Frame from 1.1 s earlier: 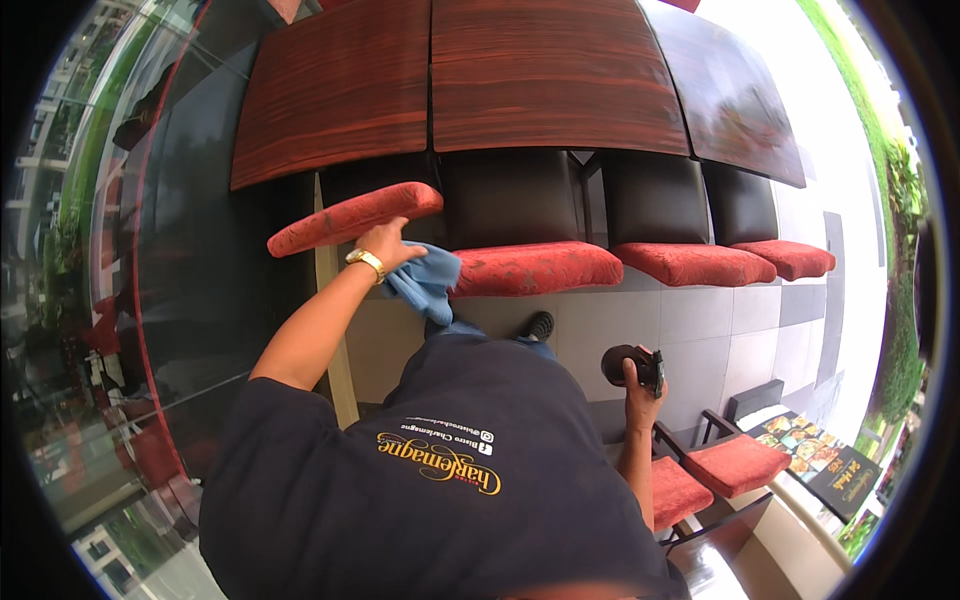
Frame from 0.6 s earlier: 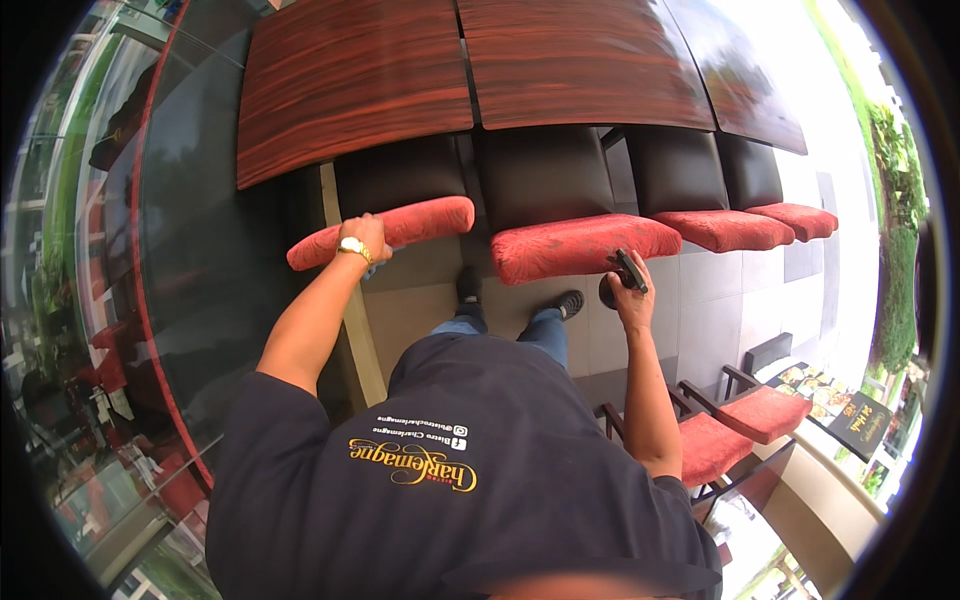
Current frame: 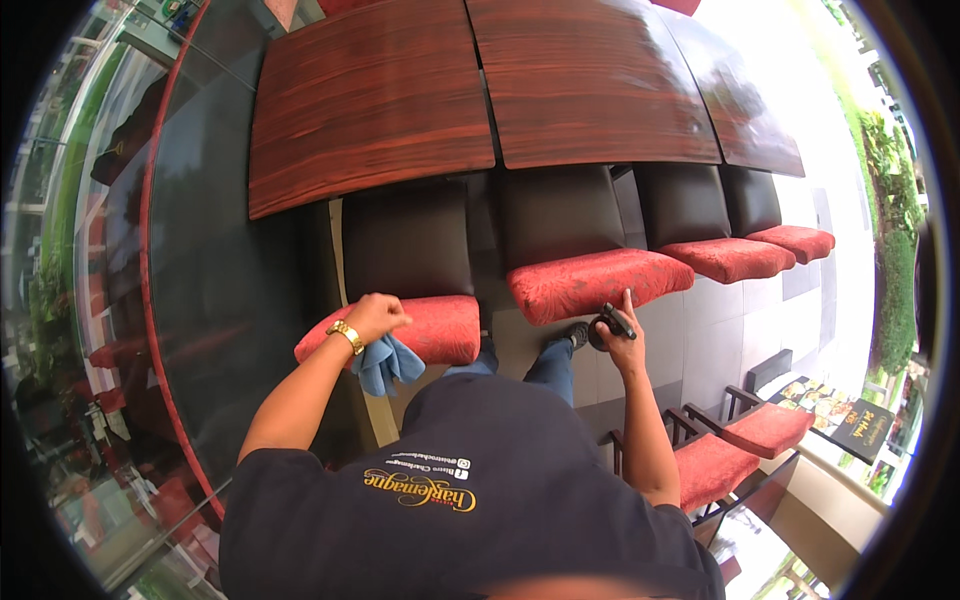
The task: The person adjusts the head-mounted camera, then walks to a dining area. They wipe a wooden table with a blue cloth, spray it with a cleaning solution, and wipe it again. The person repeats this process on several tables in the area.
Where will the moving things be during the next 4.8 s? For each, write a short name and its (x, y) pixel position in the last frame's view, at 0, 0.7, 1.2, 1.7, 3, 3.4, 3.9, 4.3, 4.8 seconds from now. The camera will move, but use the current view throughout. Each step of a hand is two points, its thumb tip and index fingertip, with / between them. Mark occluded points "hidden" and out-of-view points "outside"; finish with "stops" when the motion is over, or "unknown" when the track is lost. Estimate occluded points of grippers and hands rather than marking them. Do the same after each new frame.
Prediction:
blue cloth: (386, 364) (431, 196) (435, 237) (572, 270) (837, 309) (861, 260) (858, 213) (787, 171) (779, 155)
dark spray bottle: (610, 327) (607, 346) (605, 337) (655, 417) (819, 370) (858, 316) (869, 260) (862, 184) (831, 100)
red-backed chair with black seat: (398, 303) (427, 293) (427, 293) (427, 293) hidden hidden hidden hidden hidden
left hand: (406, 315)/(395, 316) (399, 169)/(423, 179) (439, 203)/(445, 225) (588, 243)/(584, 252) (844, 300)/(842, 301) (863, 254)/(859, 252) (859, 202)/(854, 202) (794, 172)/(780, 171) (777, 143)/(769, 147)
right hand: (602, 329)/(606, 309) (598, 350)/(602, 335) (595, 342)/(597, 325) (651, 411)/(657, 403) (823, 360)/(818, 364) (858, 310)/(856, 313) (869, 252)/(867, 255) (863, 180)/(861, 181) (829, 97)/(828, 97)

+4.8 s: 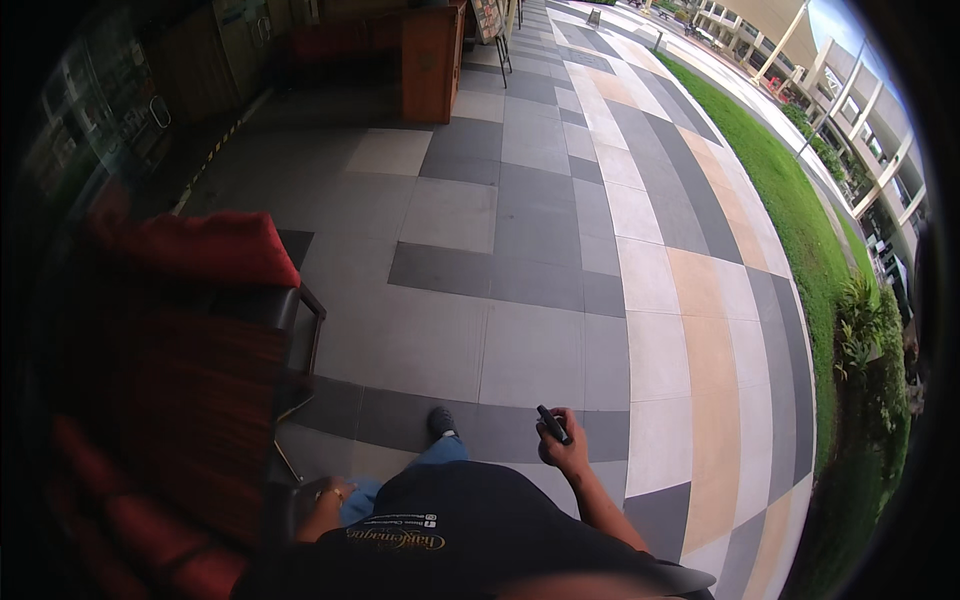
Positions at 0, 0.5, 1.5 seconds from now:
blue cloth: (357, 501) (383, 277) (356, 98)
dark spray bottle: (554, 432) (533, 248) (431, 87)
left hand: (356, 484)/(343, 484) (382, 291)/(365, 297) (350, 101)/(349, 109)
right hand: (542, 425)/(550, 421) (525, 239)/(531, 234) (426, 86)/(422, 85)

